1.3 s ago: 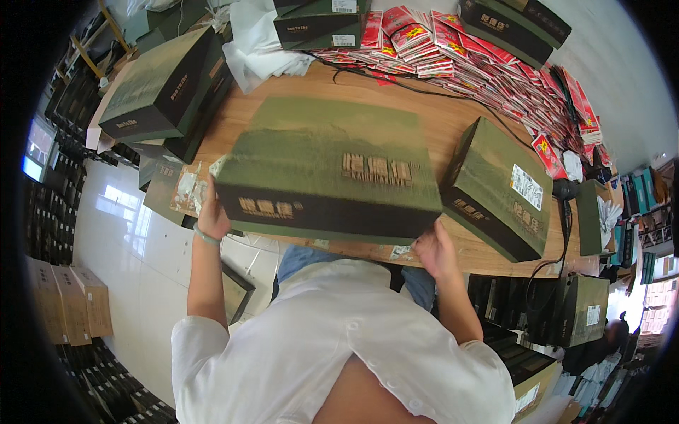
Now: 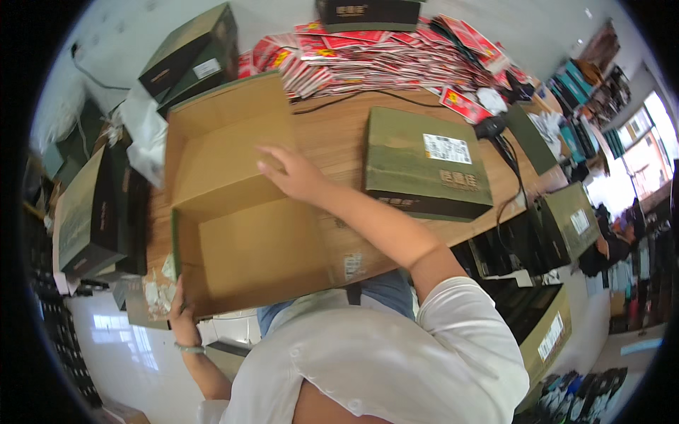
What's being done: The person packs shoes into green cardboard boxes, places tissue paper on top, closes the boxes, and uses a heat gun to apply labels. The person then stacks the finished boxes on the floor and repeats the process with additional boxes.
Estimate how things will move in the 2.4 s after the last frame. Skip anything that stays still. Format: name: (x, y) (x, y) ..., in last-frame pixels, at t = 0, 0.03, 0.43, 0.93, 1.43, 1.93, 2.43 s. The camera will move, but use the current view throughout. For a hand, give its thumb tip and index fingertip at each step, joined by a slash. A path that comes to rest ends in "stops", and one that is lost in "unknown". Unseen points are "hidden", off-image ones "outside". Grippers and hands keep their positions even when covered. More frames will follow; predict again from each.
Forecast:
empty green shoebox: (242, 212) (238, 211) (214, 208) (220, 208) stops
green shoebox with white label: (426, 162) (426, 162) (426, 162) (446, 157) (440, 158) (430, 150) (428, 160)
left hand: (194, 308)/(183, 278) (190, 309)/(180, 278) (170, 304)/(160, 275) (222, 279)/(226, 256) (247, 272)/(255, 253) (263, 280)/(265, 261) (260, 295)/(262, 286)
right hand: (265, 161)/(268, 144) (282, 168)/(282, 150) (421, 223)/(416, 219) (472, 161)/(487, 142) (447, 122)/(461, 100) (403, 144)/(411, 128) (386, 216)/(397, 188)

